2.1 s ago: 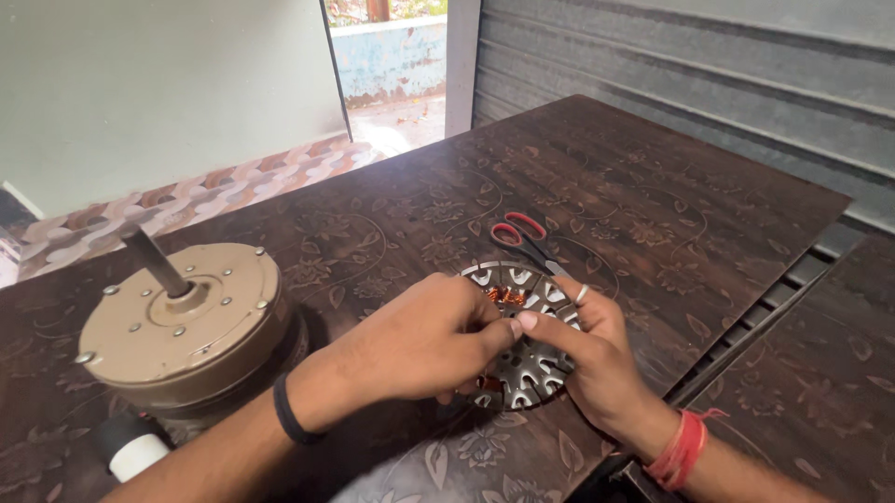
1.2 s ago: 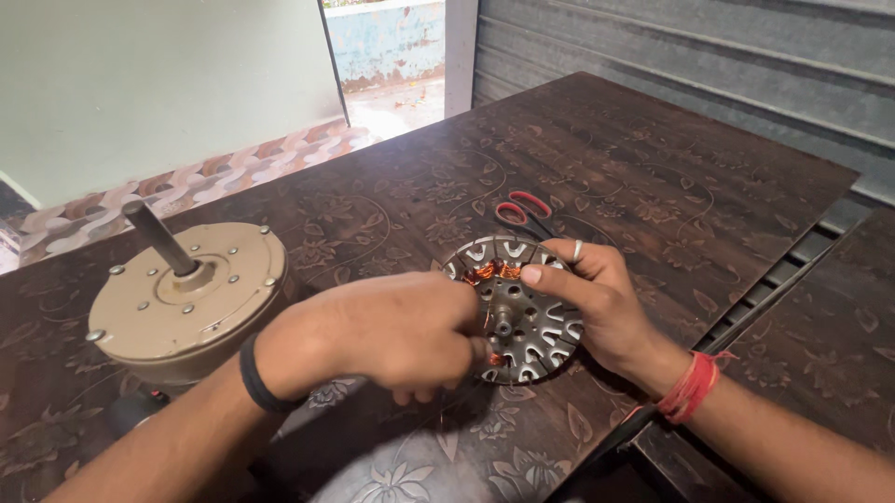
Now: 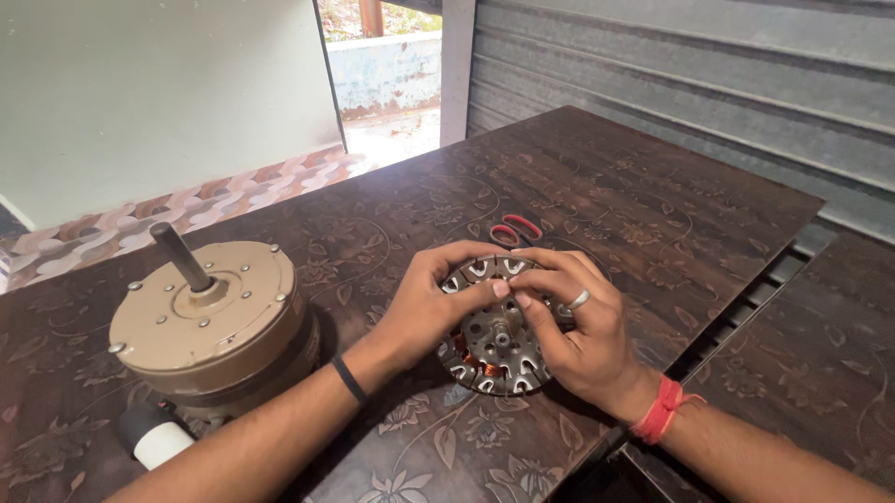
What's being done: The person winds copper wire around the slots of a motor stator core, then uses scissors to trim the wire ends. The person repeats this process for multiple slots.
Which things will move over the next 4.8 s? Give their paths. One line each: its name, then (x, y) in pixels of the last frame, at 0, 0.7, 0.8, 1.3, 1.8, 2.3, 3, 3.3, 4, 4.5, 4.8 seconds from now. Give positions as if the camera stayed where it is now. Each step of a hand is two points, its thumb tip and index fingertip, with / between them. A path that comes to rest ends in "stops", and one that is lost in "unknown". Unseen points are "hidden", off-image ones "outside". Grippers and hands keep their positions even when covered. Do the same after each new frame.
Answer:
red and black scissors: (522, 238) (522, 238) (522, 238) (522, 238) (522, 238) (533, 253) (642, 135) (653, 144) (689, 249) (661, 179) (680, 212)
left hand: (504, 288)/(508, 261) (498, 285)/(505, 268) (496, 283)/(505, 267) (497, 282)/(504, 273) (493, 284)/(501, 282) (469, 274)/(491, 294) (497, 284)/(507, 289) stops
right hand: (520, 295)/(516, 278) (520, 293)/(513, 279) (519, 294)/(513, 281) (521, 294)/(513, 279) (522, 296)/(508, 285) (573, 301)/(583, 278) (582, 220)/(576, 218) (552, 243)/(548, 233) (548, 280)/(556, 270) (536, 265)/(541, 257) (541, 268)/(546, 260)

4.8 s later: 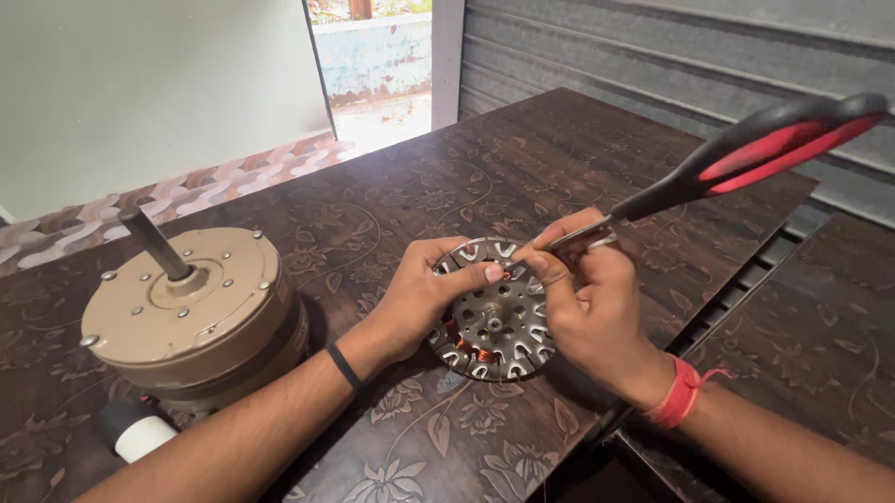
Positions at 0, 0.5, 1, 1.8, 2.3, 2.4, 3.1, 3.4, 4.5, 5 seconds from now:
red and black scissors: (678, 189) (675, 203) (659, 169) (518, 234) (503, 220) stops
left hand: (495, 270)/(503, 269) (495, 272)/(502, 269) (495, 272)/(501, 274) (498, 277)/(504, 245) (495, 271)/(495, 238) (498, 273)/(492, 239) (488, 267)/(490, 241) (489, 268)/(491, 242) (521, 302)/(472, 308) (510, 291)/(470, 310)
right hand: (535, 251)/(540, 243) (534, 255)/(542, 244) (605, 215)/(603, 206) (541, 274)/(555, 257) (507, 277)/(503, 271) (507, 276)/(503, 273) (505, 275)/(500, 264) (501, 275)/(498, 264) (525, 294)/(513, 232) (509, 302)/(507, 238)

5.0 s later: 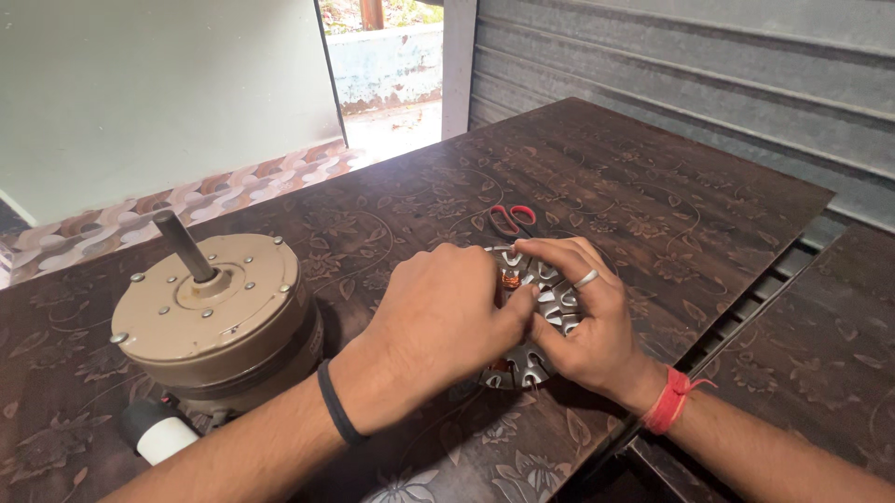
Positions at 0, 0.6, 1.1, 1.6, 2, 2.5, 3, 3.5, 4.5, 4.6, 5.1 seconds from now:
thin copper wire: hidden hidden (507, 272) (511, 259) (513, 249) (515, 249) (511, 275) (508, 279) (503, 285) (503, 286) (506, 301)
left hand: (524, 298)/(484, 315) (550, 329)/(550, 354) (496, 245)/(489, 243) (505, 267)/(494, 240) (514, 264)/(516, 245) (509, 269)/(497, 240) (508, 288)/(484, 268) (507, 300)/(488, 309) (489, 352)/(468, 346) (496, 351)/(480, 340) (496, 408)/(475, 397)
right hand: (523, 309)/(522, 245) (515, 311)/(516, 282) (518, 290)/(537, 247) (533, 278)/(536, 241) (540, 274)/(546, 245) (534, 276)/(533, 250) (530, 279)/(522, 262) (524, 286)/(511, 271) (519, 281)/(505, 274) stops

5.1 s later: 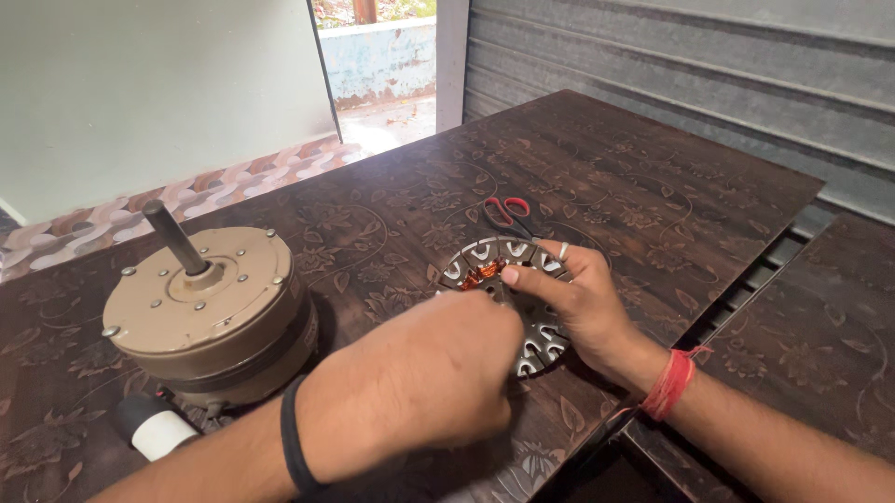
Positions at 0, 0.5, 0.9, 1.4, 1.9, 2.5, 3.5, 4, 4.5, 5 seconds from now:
red and black scissors: (515, 224) (515, 224) (515, 224) (515, 224) (515, 224) (519, 226) (562, 213) (550, 219) (541, 228) (546, 229)
thin copper wire: (499, 291) (515, 367) (519, 390) (541, 357) (513, 303) (504, 319) stops
left hand: (490, 397)/(469, 387) (511, 488)/(500, 493) outside outside (503, 251)/(505, 235) (497, 267)/(501, 244) (481, 248)/(483, 262) (486, 258)/(488, 261) (496, 266)/(490, 267) (499, 266)/(499, 258)
right hand: (509, 273)/(501, 270) (507, 273)/(501, 271) (510, 273)/(502, 271) (513, 274)/(502, 272) (523, 265)/(511, 260) (549, 268)/(562, 246) (543, 225)/(541, 233) (526, 234)/(514, 244) stops

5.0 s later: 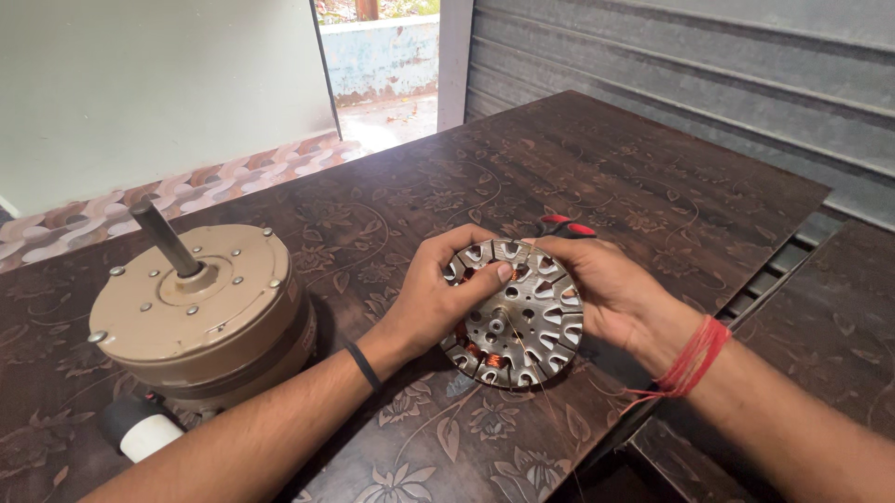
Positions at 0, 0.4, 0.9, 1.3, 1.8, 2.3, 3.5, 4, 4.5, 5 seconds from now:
red and black scissors: (557, 231) (568, 224) (562, 221) (551, 229) (556, 232) (553, 234) (559, 227) (561, 225) (523, 220) (514, 223)
left hand: (508, 268)/(507, 260) (515, 273)/(518, 261) (514, 272)/(517, 268) (515, 274)/(519, 270) (517, 274)/(520, 270) (515, 275)/(516, 273) (515, 277)/(521, 273) (516, 276)/(519, 272) (495, 249)/(493, 242) (517, 298)/(474, 297)
right hand: (534, 241)/(515, 247) (538, 240)/(523, 248) (539, 236)/(526, 243) (536, 241)/(519, 250) (534, 242)/(518, 249) (531, 247)/(511, 253) (536, 238)/(522, 249) (544, 241)/(535, 250) (544, 281)/(549, 255) (561, 266)/(553, 243)

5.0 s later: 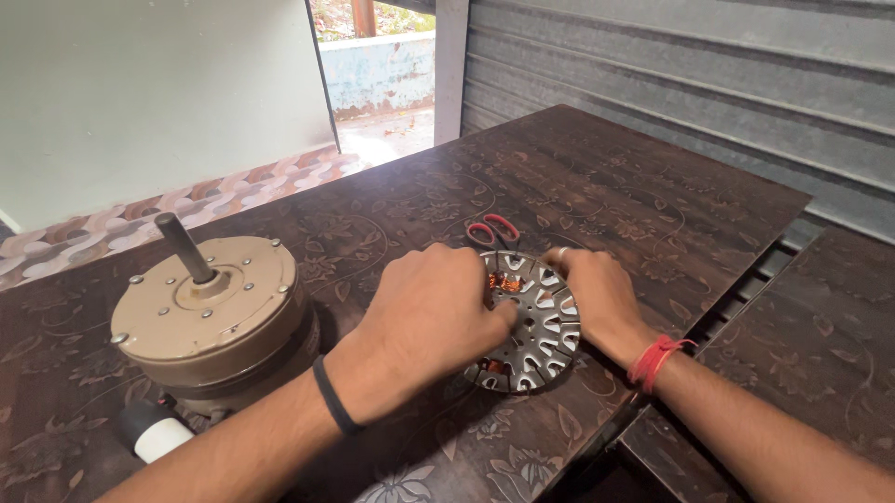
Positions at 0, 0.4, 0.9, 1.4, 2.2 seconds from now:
left hand: (505, 306)/(466, 306) (492, 348)/(477, 352) (510, 252)/(508, 282) (490, 256)/(475, 281) (487, 255)/(466, 283)
right hand: (550, 276)/(542, 254) (562, 273)/(554, 241) (513, 297)/(514, 277) (520, 277)/(534, 249) (520, 252)/(521, 253)

